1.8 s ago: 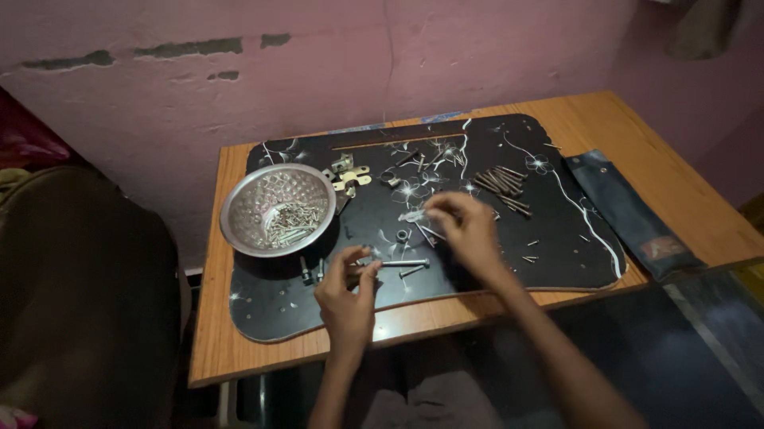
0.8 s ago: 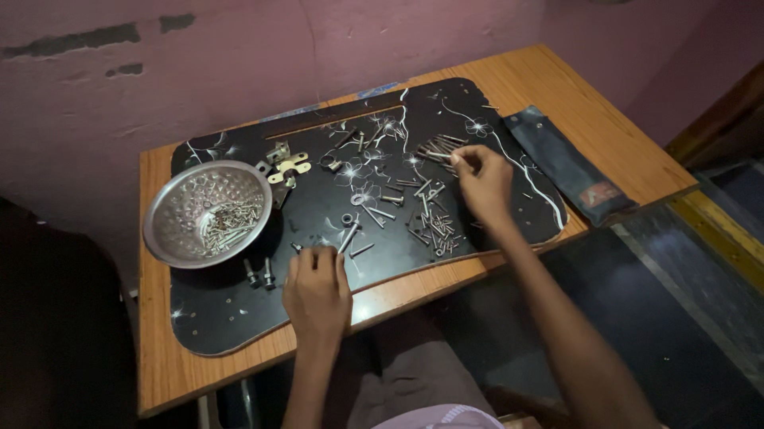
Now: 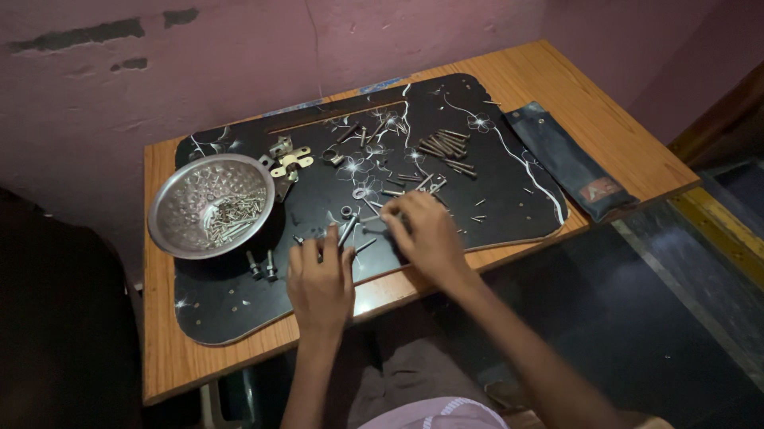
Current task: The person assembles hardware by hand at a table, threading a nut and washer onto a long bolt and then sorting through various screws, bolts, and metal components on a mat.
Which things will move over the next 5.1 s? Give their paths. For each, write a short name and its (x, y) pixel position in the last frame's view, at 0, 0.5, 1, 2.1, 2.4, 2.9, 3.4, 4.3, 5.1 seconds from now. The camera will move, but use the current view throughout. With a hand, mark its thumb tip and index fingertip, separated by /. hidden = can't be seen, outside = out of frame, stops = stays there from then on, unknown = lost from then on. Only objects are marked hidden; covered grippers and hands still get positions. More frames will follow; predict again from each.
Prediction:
long silver bolt: (347, 231) (347, 231) (347, 231) (347, 231) (347, 231) (347, 231) (347, 231) (347, 231) (384, 197)
large hex nut: (346, 211) (346, 211) (346, 211) (343, 217) (345, 210) (337, 228) (357, 208) (346, 202) (346, 202)
short bolt with nut: (300, 241) (300, 241) (300, 241) (313, 250) (311, 237) (329, 235) (312, 246) (301, 238) (301, 238)
silver screw: (374, 218) (366, 234) stops
left hand: (350, 252)/(333, 228) (327, 248)/(320, 233) (278, 252)/(274, 241) (306, 250)/(316, 241) (308, 246)/(308, 224) (321, 237)/(326, 234) (294, 243)/(307, 246) (289, 247)/(293, 242) (344, 221)/(334, 202)
right hand: (385, 217)/(388, 212) (399, 195)/(397, 186) (392, 187)/(400, 179) (343, 219)/(349, 205) (344, 212)/(356, 201) (347, 233)/(339, 219) (352, 201)/(353, 188) (386, 203)/(381, 189) (416, 195)/(401, 180)

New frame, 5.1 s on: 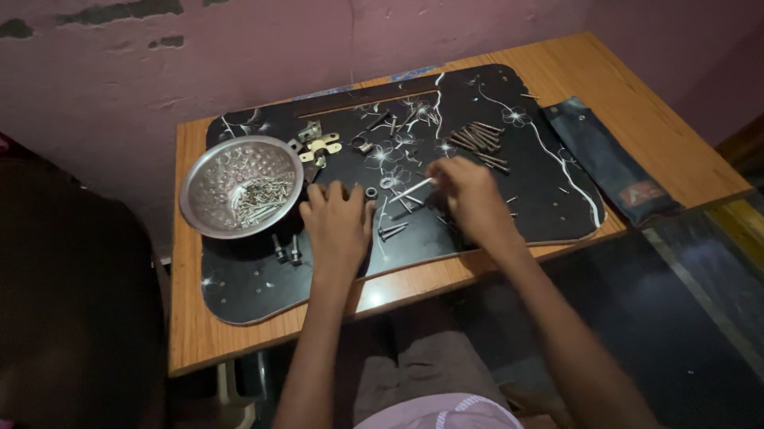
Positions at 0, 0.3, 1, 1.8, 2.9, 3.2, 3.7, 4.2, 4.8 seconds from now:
long silver bolt: (411, 189) (427, 178) (394, 180) (386, 196) (367, 216) (371, 213) (402, 190) (428, 169) (353, 185)
large hex nut: (371, 192) (369, 190) (363, 185) (364, 199) (385, 210) (387, 207) (423, 189) (454, 174) hidden
left hand: (368, 212)/(359, 191) (376, 193)/(376, 179) (363, 186)/(363, 173) (369, 205)/(365, 187) (386, 217)/(381, 202) (383, 215)/(382, 183) (378, 202)/(369, 209) (371, 201)/(362, 204) (334, 211)/(330, 213)
right hand: (443, 189)/(429, 172) (450, 175)/(448, 166) (427, 176)/(422, 168) (407, 195)/(403, 184) (391, 210)/(384, 205) (397, 209)/(388, 206) (394, 209)/(375, 212) (430, 171)/(428, 168) (365, 218)/(354, 201)

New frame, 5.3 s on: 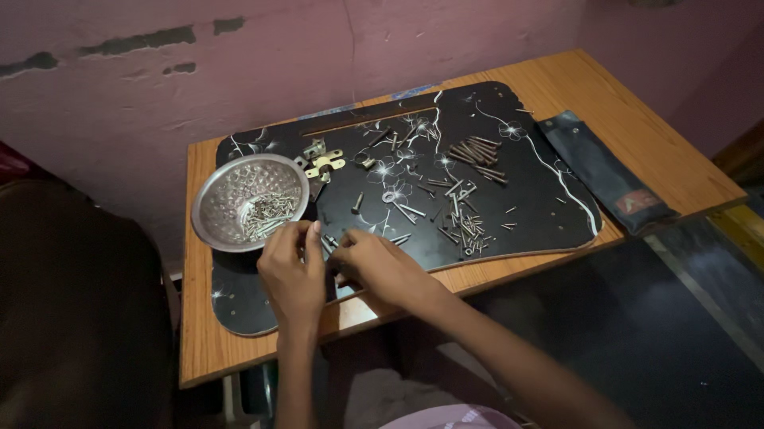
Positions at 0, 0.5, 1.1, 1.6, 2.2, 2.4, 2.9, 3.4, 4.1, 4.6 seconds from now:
long silver bolt: (330, 249) hidden hidden (314, 258) stops
left hand: (316, 224)/(311, 230) (339, 226)/(335, 227) (359, 223)/(354, 224) (384, 238)/(385, 219) (391, 251)/(386, 238) (388, 251)/(383, 242) (383, 251)/(377, 238) (380, 255)/(373, 237) (382, 256)/(376, 234) (382, 256)/(377, 230)
right hand: (349, 274)/(333, 260) (351, 268)/(342, 247) (403, 216)/(401, 206) (419, 212)/(418, 202) (421, 213)/(416, 204) (422, 213)/(417, 206) (415, 206)/(416, 187) (429, 192)/(438, 175) (417, 168)/(394, 137) (399, 166)/(379, 147)

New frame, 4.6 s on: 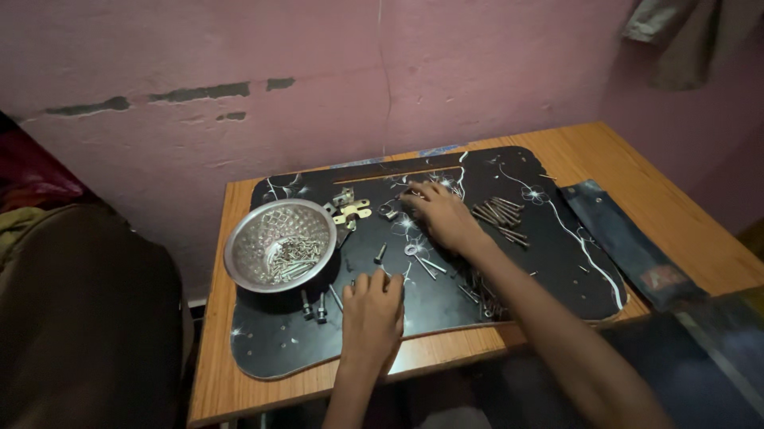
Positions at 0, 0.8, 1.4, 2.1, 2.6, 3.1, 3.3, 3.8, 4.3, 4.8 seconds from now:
left hand: (401, 305)/(399, 278) (401, 305)/(398, 283) (401, 304)/(397, 279) (401, 304)/(397, 283) (400, 305)/(396, 285) (400, 305)/(397, 283) (400, 304)/(397, 284) (400, 304)/(397, 283) (398, 304)/(392, 277) (381, 275)/(370, 249)
right hand: (424, 217)/(406, 198) (414, 220)/(413, 208) (409, 250)/(405, 241) (457, 221)/(447, 213) (444, 219)/(432, 208) (450, 208)/(442, 203) (442, 207)/(448, 195) (447, 218)/(440, 216) (444, 226)/(446, 213) (388, 251)/(389, 227)

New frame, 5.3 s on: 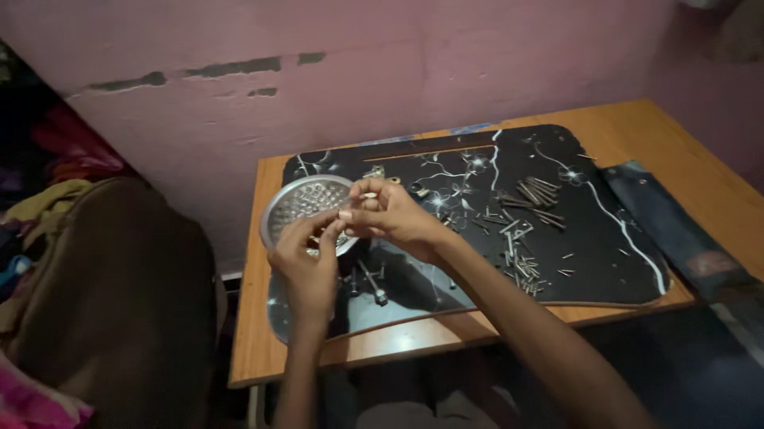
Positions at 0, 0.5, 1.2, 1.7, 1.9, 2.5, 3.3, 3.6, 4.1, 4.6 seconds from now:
left hand: (337, 221)/(333, 211) (302, 206)/(298, 204) (339, 210)/(327, 190) (456, 220)/(459, 177) (455, 229)/(460, 195) (448, 219)/(453, 203) (439, 197)/(442, 175) (369, 198)/(355, 173) (312, 226)/(310, 215) (333, 203)/(319, 190)
right hand: (346, 213)/(349, 201) (317, 201)/(308, 194) (437, 163)/(431, 152) (482, 214)/(469, 189) (479, 214)/(467, 188) (471, 213)/(464, 200) (452, 207)/(445, 181) (440, 204)/(434, 188) (445, 223)/(432, 208) (453, 223)/(451, 219)

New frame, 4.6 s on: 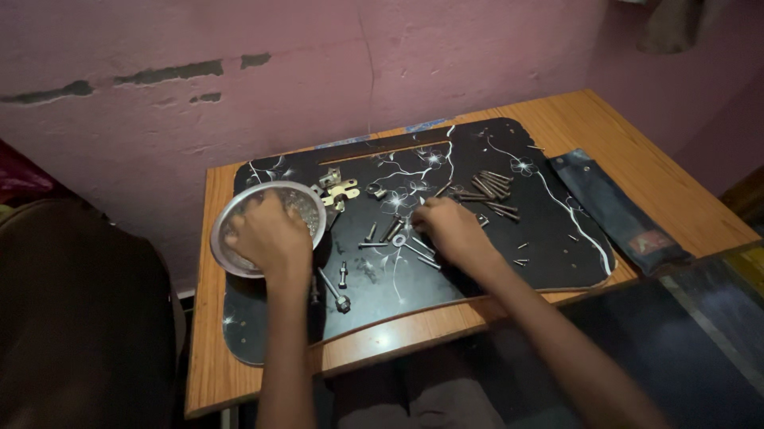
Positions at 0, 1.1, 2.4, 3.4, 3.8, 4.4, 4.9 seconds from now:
left hand: (291, 214)/(275, 201) (383, 229)/(371, 207) (416, 237)/(416, 216) (391, 226)/(388, 207) (380, 228)/(373, 214) (387, 231)/(383, 217) (397, 221)/(388, 211)
right hand: (418, 226)/(415, 222) (417, 257)/(410, 241) (438, 213)/(427, 202) (426, 248)/(427, 231) (438, 242)/(433, 233) (445, 240)/(440, 234) (445, 224)/(438, 216)

